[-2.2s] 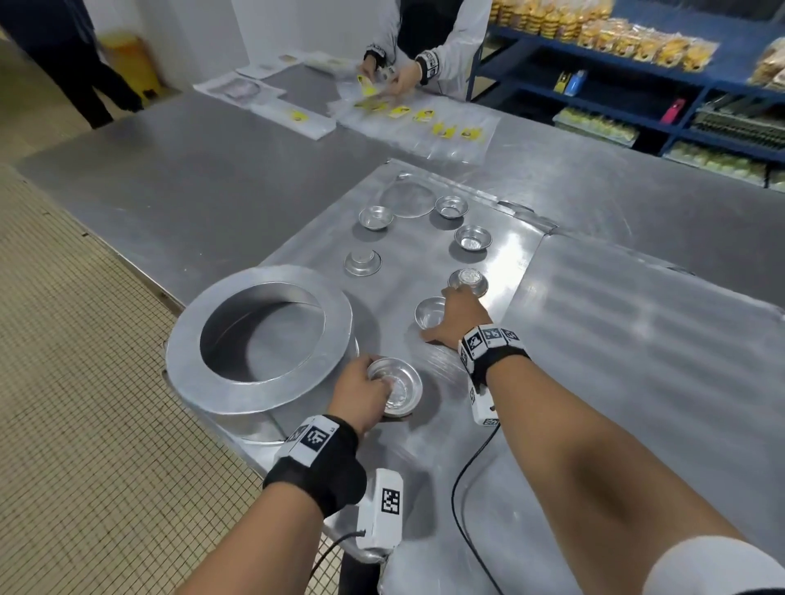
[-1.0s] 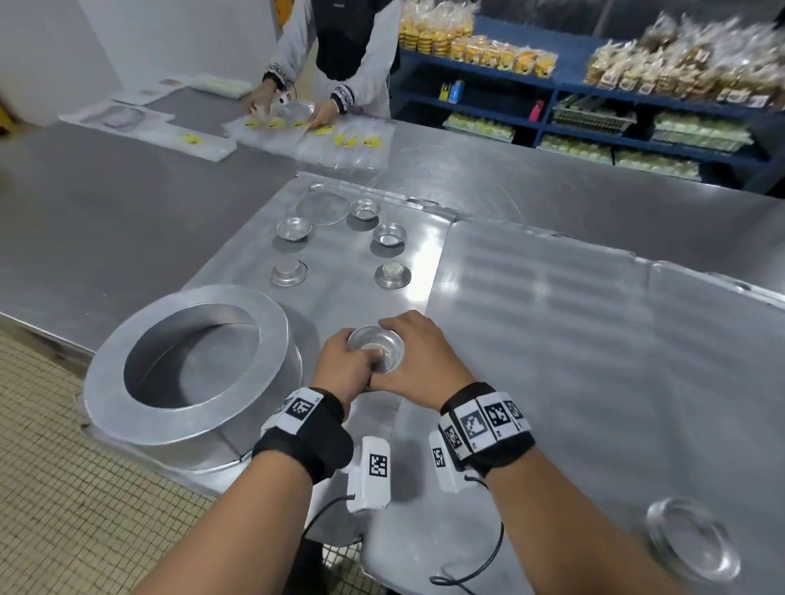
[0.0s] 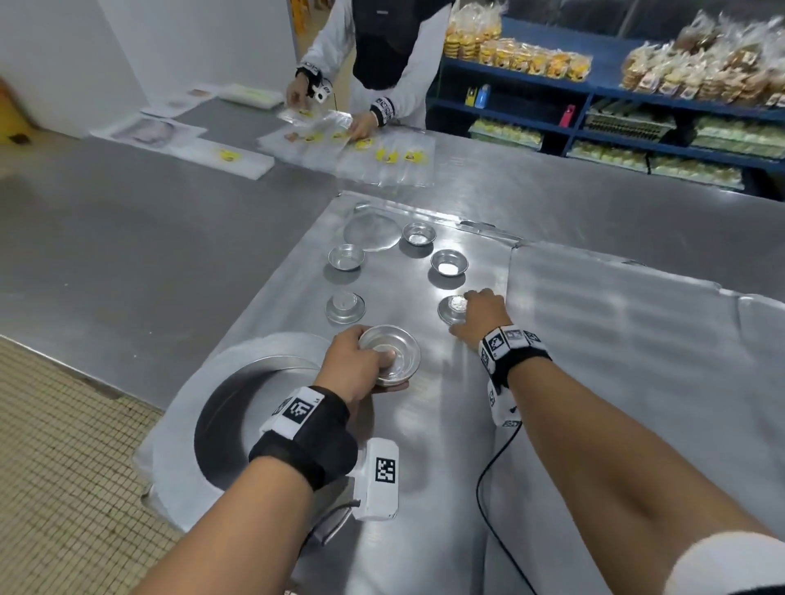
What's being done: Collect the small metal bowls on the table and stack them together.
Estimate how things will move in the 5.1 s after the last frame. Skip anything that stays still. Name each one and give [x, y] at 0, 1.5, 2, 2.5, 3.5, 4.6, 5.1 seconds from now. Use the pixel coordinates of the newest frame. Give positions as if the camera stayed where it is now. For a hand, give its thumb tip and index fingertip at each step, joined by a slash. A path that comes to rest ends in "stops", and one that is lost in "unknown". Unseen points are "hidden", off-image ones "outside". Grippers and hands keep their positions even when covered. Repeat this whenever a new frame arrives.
stack of small metal bowls: [390, 355] [379, 362] [371, 349] [371, 333] [366, 327] [368, 323] [365, 337]
small metal bowl: [455, 309] [381, 329] [370, 337] hidden hidden hidden hidden
small metal bowl: [449, 263] [449, 263] [449, 263] [449, 263] [447, 255] [418, 276] [388, 305]
left hand: [390, 360]/[389, 341] [376, 303]/[395, 330] [364, 349]/[375, 330] [365, 335]/[371, 318] [361, 327]/[366, 315] [361, 327]/[368, 315] [360, 286]/[384, 304]
right hand: [450, 325]/[469, 301] [369, 357]/[394, 313] [364, 368]/[390, 321] [388, 363]/[398, 313] [438, 279]/[441, 272] [404, 297]/[427, 260] [365, 333]/[390, 280]

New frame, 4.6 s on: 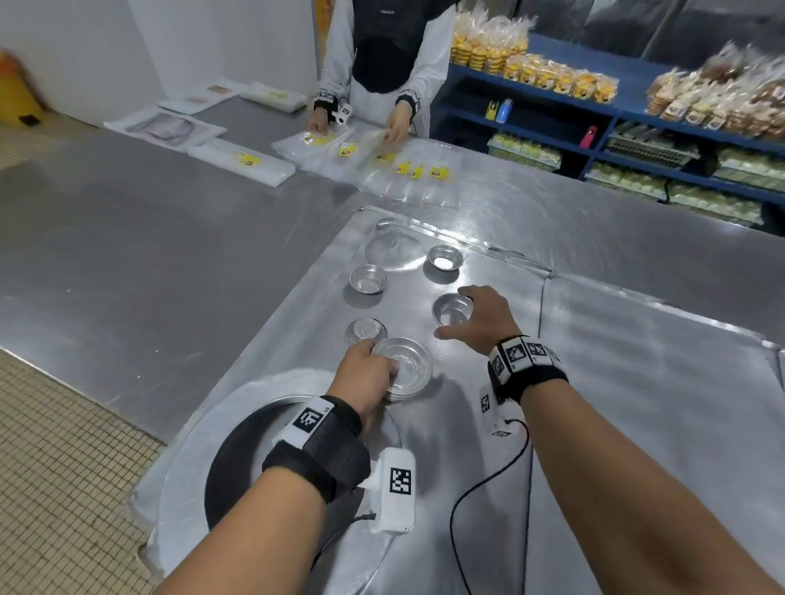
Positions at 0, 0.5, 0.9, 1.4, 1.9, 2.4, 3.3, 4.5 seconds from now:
stack of small metal bowls: [402, 367] [401, 385] [414, 389] [382, 390] [328, 395] [318, 401] [394, 443] [295, 328]
small metal bowl: [451, 310] [430, 357] [414, 392] hidden hidden hidden hidden hidden
small metal bowl: [365, 331] [365, 331] [365, 331] [365, 331] [364, 333] [372, 328] [412, 408] hidden
left hand: [396, 372]/[402, 357] [401, 329]/[422, 348] [405, 392]/[416, 370] [380, 386]/[382, 369] [317, 394]/[322, 378] [312, 399]/[315, 380] [403, 379]/[413, 396] [291, 330]/[298, 321]
right hand: [436, 333]/[462, 292] [405, 386]/[433, 323] [389, 433]/[411, 367] [410, 390]/[413, 344] [364, 350]/[373, 312] [371, 350]/[382, 319] [402, 449]/[438, 388] [341, 300]/[353, 276]

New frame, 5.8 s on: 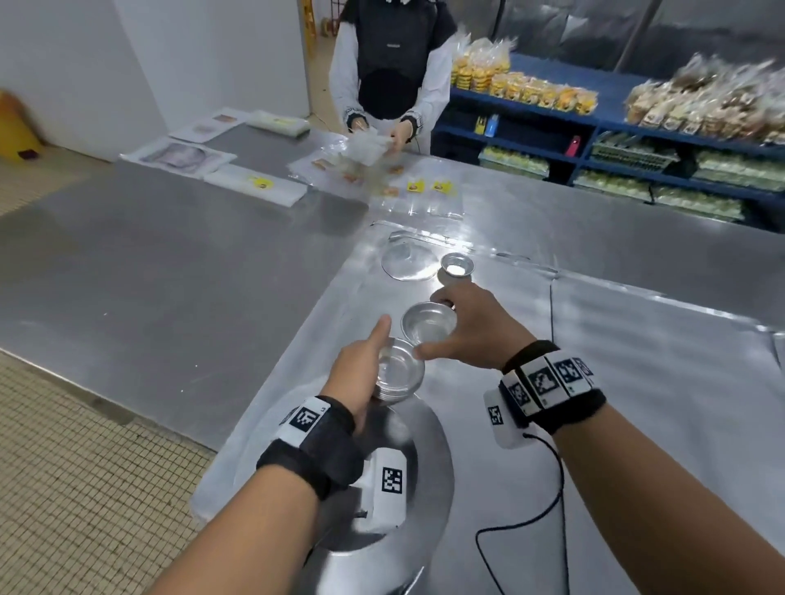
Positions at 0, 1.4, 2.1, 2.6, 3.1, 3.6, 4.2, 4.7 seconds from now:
stack of small metal bowls: [396, 371] [384, 329] [373, 316] [398, 340] [464, 409] [509, 443] [551, 518] outside
small metal bowl: [456, 265] [456, 265] [451, 268] [446, 288] [488, 373] [506, 437] hidden hidden
left hand: [395, 313]/[406, 344] [378, 330]/[381, 320] [367, 321]/[370, 309] [398, 339]/[395, 331] [463, 344]/[474, 368] [499, 439]/[500, 426] [531, 498]/[544, 486] [677, 587]/[696, 582]
right hand: [413, 355]/[432, 312] [439, 300]/[447, 285] [435, 272]/[448, 275] [431, 308]/[449, 278] [470, 411]/[479, 343] [494, 490]/[501, 404] [538, 569]/[558, 480] outside

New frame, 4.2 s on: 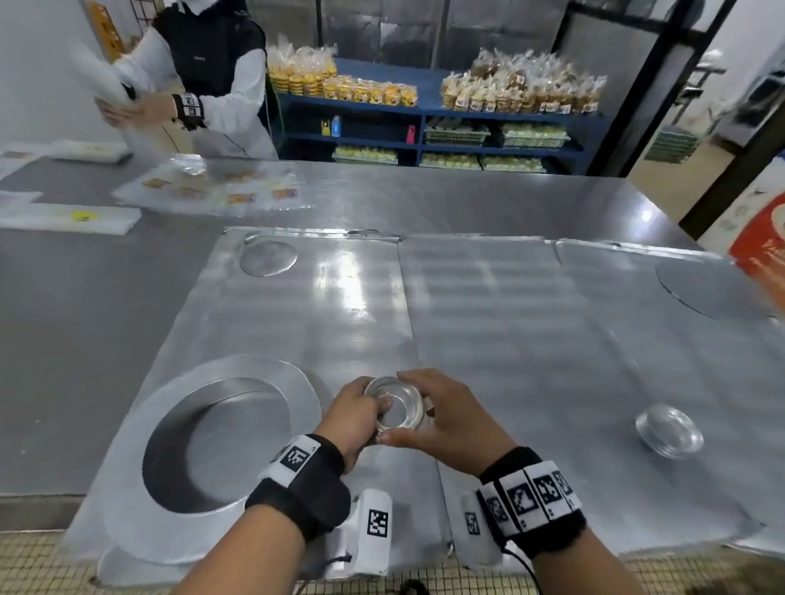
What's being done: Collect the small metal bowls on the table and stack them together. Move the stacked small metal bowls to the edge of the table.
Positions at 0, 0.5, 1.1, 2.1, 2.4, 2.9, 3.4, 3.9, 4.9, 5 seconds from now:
stack of small metal bowls: [394, 406] [501, 424] [583, 415] [492, 279] [472, 240] [458, 217] stops
stack of small metal bowls: [669, 431] [669, 431] [671, 434] [538, 278] [513, 243] [490, 219] stops
left hand: [384, 402]/[393, 390] [494, 422]/[504, 414] [576, 414]/[587, 404] [488, 283]/[492, 273] [469, 241]/[467, 234] [455, 221]/[453, 214] [454, 216]/[449, 218] [455, 215]/[449, 218] [374, 321]/[360, 305] [352, 345]/[336, 324]
right hand: [380, 438]/[391, 376] [583, 429]/[587, 433] [682, 442]/[684, 449] [543, 286]/[547, 281] [515, 249]/[518, 246] [490, 219]/[497, 224] [484, 221]/[490, 224] [497, 221]/[502, 223] [436, 323]/[457, 316] [411, 345]/[434, 335]

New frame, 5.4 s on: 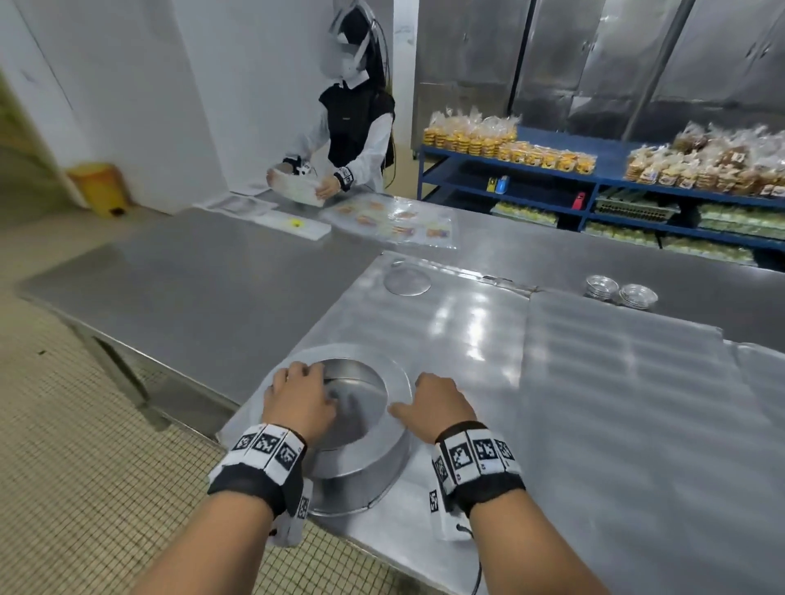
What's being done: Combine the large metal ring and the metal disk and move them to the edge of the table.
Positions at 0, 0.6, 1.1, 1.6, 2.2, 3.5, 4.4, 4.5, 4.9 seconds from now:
large metal ring: [337, 423] [345, 411] [482, 389] [632, 408] [652, 512] [608, 528] stops
left hand: [329, 398]/[322, 370] [292, 402]/[271, 395] [392, 323]/[400, 353] [539, 381]/[558, 391] [599, 481]/[602, 429] outside outside outside outside
right hand: [393, 405]/[412, 398] [385, 406]/[430, 392] [543, 419]/[596, 407] outside outside outside outside outside outside

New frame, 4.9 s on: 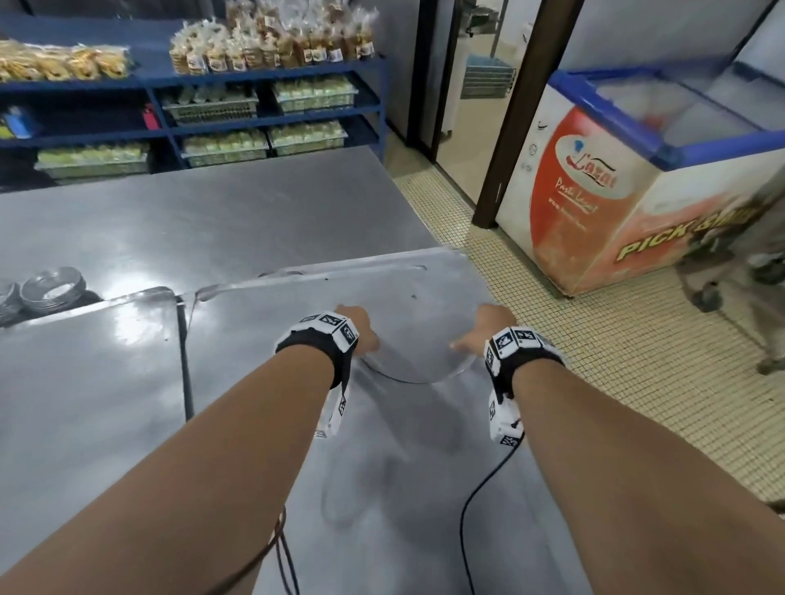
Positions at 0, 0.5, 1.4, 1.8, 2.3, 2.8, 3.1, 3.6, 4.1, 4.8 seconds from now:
large metal ring: outside outside outside outside outside outside outside outside outside [45, 514]
large flat metal disk: [415, 325] [415, 323] [259, 328] outside outside outside outside outside outside outside
left hand: [374, 344]/[357, 341] [395, 325]/[347, 304] [215, 335]/[123, 284] outside outside outside outside outside outside outside
right hand: [449, 348]/[475, 326] [437, 339]/[470, 307] [308, 376]/[384, 293] outside/[52, 456] outside outside outside outside outside outside

